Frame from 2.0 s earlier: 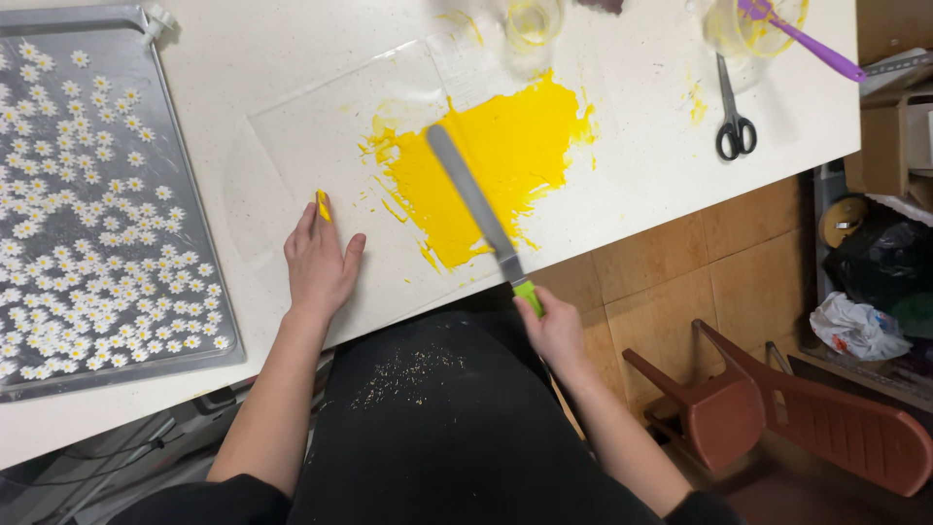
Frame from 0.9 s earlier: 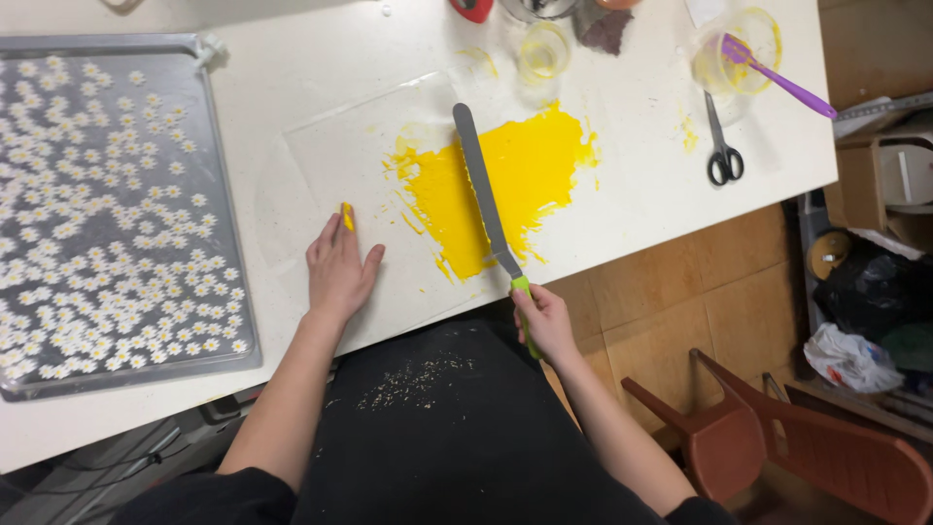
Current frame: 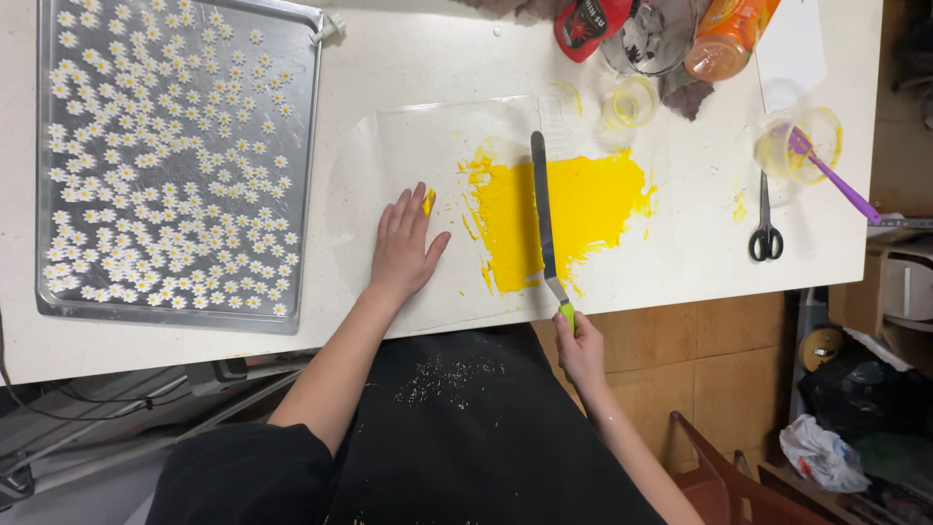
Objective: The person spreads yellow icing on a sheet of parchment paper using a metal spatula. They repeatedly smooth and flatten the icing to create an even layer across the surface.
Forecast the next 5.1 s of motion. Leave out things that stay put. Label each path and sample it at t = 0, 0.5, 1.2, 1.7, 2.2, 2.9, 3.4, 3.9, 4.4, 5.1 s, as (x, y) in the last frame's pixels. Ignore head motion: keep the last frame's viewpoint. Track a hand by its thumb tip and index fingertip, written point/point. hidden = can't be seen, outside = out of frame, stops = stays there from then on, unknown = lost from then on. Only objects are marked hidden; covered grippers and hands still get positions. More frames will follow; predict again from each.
metal offset spatula with green handle: (548, 242) (496, 256) (542, 263) (523, 246) (505, 271) (524, 328) (509, 286) (533, 296) (471, 293) (477, 325)
left hand: (445, 235)/(425, 195) (443, 236)/(416, 191) (438, 234)/(413, 192) (483, 258)/(495, 290) (464, 234)/(514, 279) (466, 170)/(515, 217) (486, 193)/(474, 206) (473, 225)/(461, 213) (423, 224)/(409, 174) (428, 219)/(408, 172)
right hand: (558, 315)/(554, 327) (515, 323)/(519, 328) (555, 332)/(556, 336) (521, 324)/(519, 334) (519, 346)/(523, 344) (540, 412)/(549, 406) (519, 376)/(535, 363) (532, 377)/(538, 374) (486, 366)/(497, 354) (496, 395)/(510, 380)

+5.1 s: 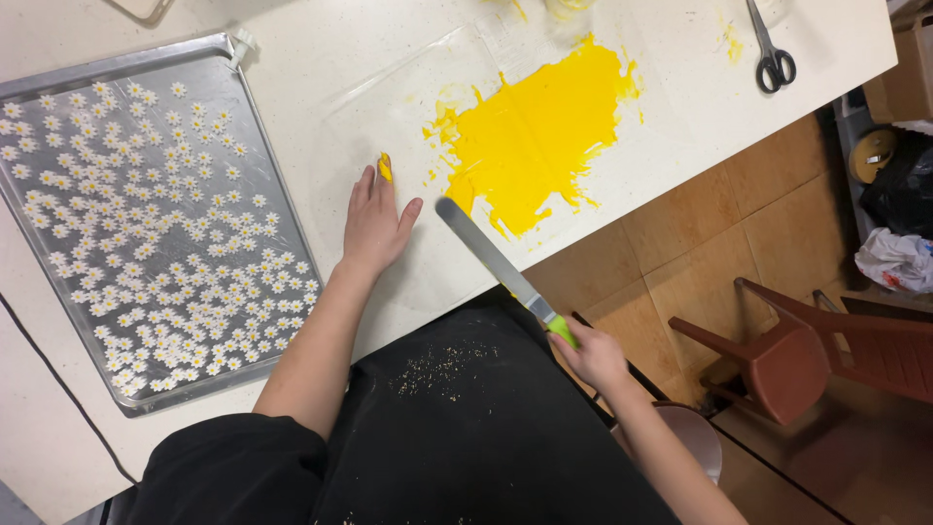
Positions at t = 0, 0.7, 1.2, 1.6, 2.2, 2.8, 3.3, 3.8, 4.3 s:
metal offset spatula with green handle: (510, 279) (466, 202) (550, 276) (485, 216) (562, 167) (528, 264) (540, 261) (510, 221) (594, 272)
right hand: (553, 336)/(561, 317) (498, 272)/(509, 268) (584, 339)/(592, 330) (525, 292)/(533, 282) (584, 242)/(592, 241) (570, 321)/(572, 310) (577, 327)/(581, 317) (551, 297)/(555, 290) (620, 343)/(623, 334)

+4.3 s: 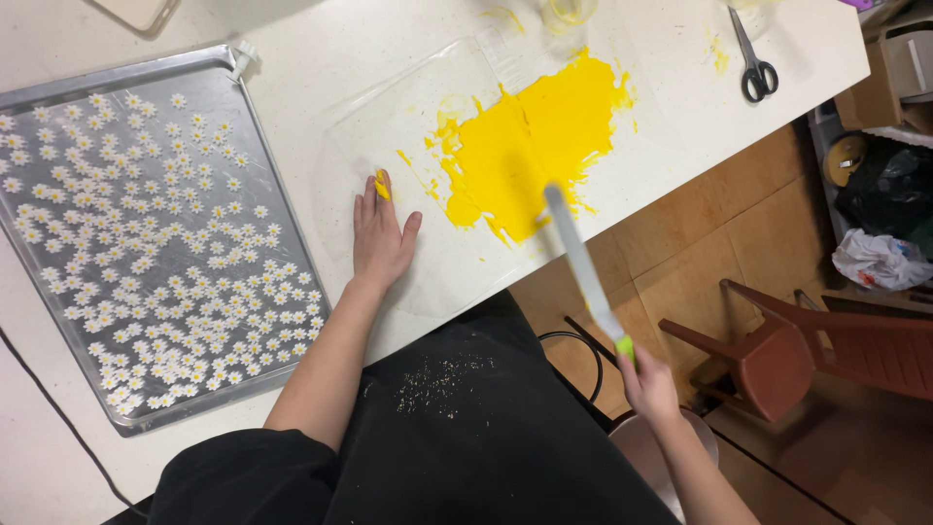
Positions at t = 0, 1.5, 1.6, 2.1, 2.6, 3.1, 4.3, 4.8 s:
metal offset spatula with green handle: (590, 284) (497, 201) (485, 211) (516, 195) (452, 235) (453, 205) (454, 239) (459, 228)
right hand: (617, 352)/(619, 343) (545, 267)/(539, 278) (543, 271)/(537, 280) (552, 267)/(546, 276) (513, 286)/(507, 296) (496, 274)/(505, 275) (507, 299)/(508, 294) (513, 291)/(513, 289)

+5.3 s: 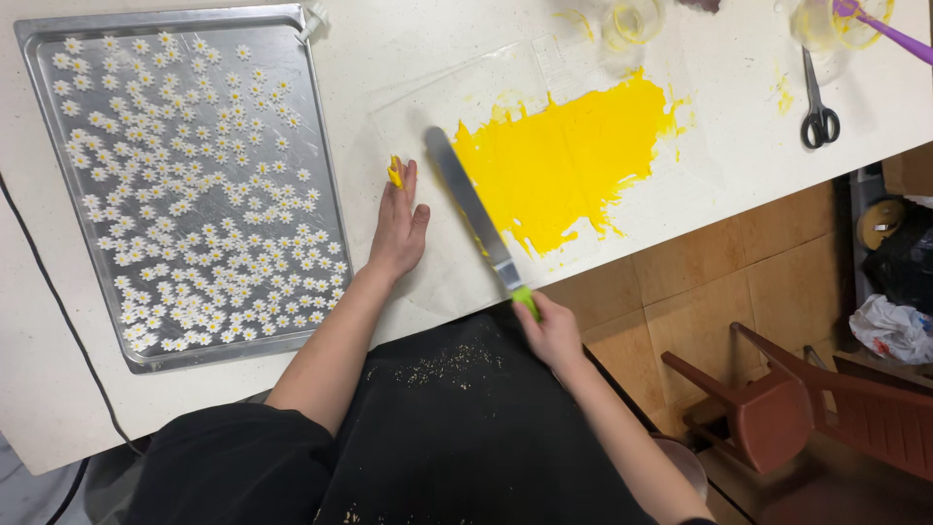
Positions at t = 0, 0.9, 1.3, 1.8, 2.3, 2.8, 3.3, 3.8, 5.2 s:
metal offset spatula with green handle: (484, 227) (485, 228) (559, 203) (474, 238) (517, 242) (545, 244) (507, 264) (499, 219) (511, 244)
left hand: (428, 205)/(408, 164) (429, 206)/(408, 164) (430, 207)/(407, 165) (428, 206)/(403, 164) (429, 206)/(408, 165) (429, 206)/(406, 164) (426, 204)/(406, 162) (427, 207)/(405, 165) (465, 207)/(528, 235)
right hand: (519, 305)/(525, 302) (524, 303)/(523, 309) (574, 285)/(562, 289) (529, 301)/(527, 304) (551, 312)/(555, 310) (580, 325)/(579, 319) (550, 330)/(548, 321) (529, 295)/(535, 294) (549, 324)/(550, 323)

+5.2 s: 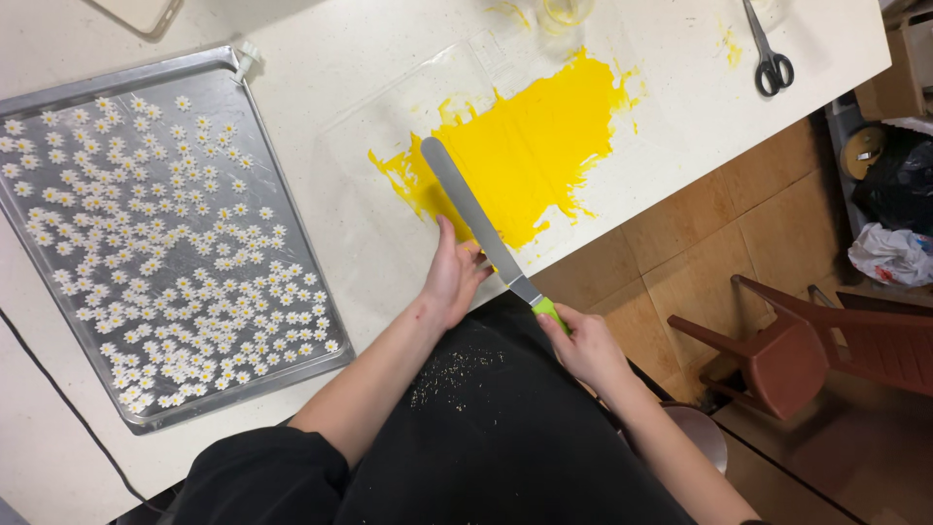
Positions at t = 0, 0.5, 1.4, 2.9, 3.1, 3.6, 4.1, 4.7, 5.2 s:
metal offset spatula with green handle: (493, 244) (532, 285) (506, 244) (533, 241) (500, 254) (515, 207) (531, 206) (534, 233) (535, 228)
left hand: (439, 216)/(507, 231) (413, 173)/(484, 195) (432, 197)/(427, 194) (426, 234)/(395, 199) (427, 234)/(395, 199) (422, 231)/(390, 196) (415, 227)/(380, 194) stops
right hand: (542, 317)/(544, 314) (582, 361)/(584, 348) (545, 312)/(551, 311) (566, 314)/(566, 305) (548, 316)/(549, 307) (548, 284)/(550, 277) (556, 284)/(557, 278) (566, 305)/(566, 293) (571, 296)/(570, 284)

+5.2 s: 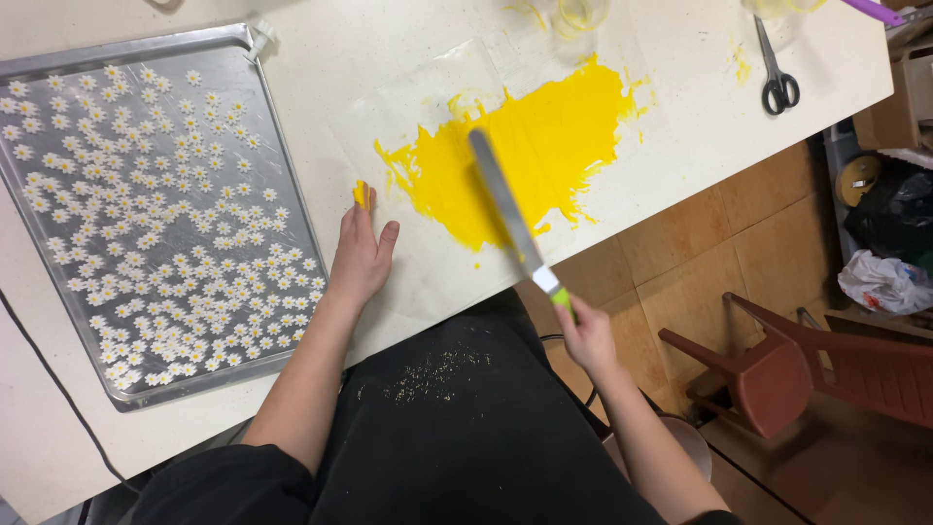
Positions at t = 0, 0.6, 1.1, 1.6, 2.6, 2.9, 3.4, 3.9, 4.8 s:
metal offset spatula with green handle: (520, 235) (509, 241) (556, 165) (571, 2) (546, 45) (649, 42) (684, 129) (630, 127) (613, 145)
small clear plastic cup with yellow residue: (579, 13) (579, 13) (579, 13) (579, 13) (648, 19) (725, 61) (733, 65) stops
left hand: (396, 224)/(367, 190) (390, 223)/(356, 188) (423, 240)/(393, 206) (447, 251)/(404, 233) (428, 268)/(388, 269) (441, 259)/(403, 257) (545, 120)/(519, 92) (549, 65)/(527, 48) (560, 60)/(524, 43)
right hand: (552, 305)/(553, 293) (552, 305)/(547, 294) (596, 229)/(595, 239) (613, 104)/(628, 102) (634, 64)/(647, 33) (716, 80)/(739, 62) (748, 161)/(746, 145) (703, 145)/(697, 122) (675, 136)/(659, 120)

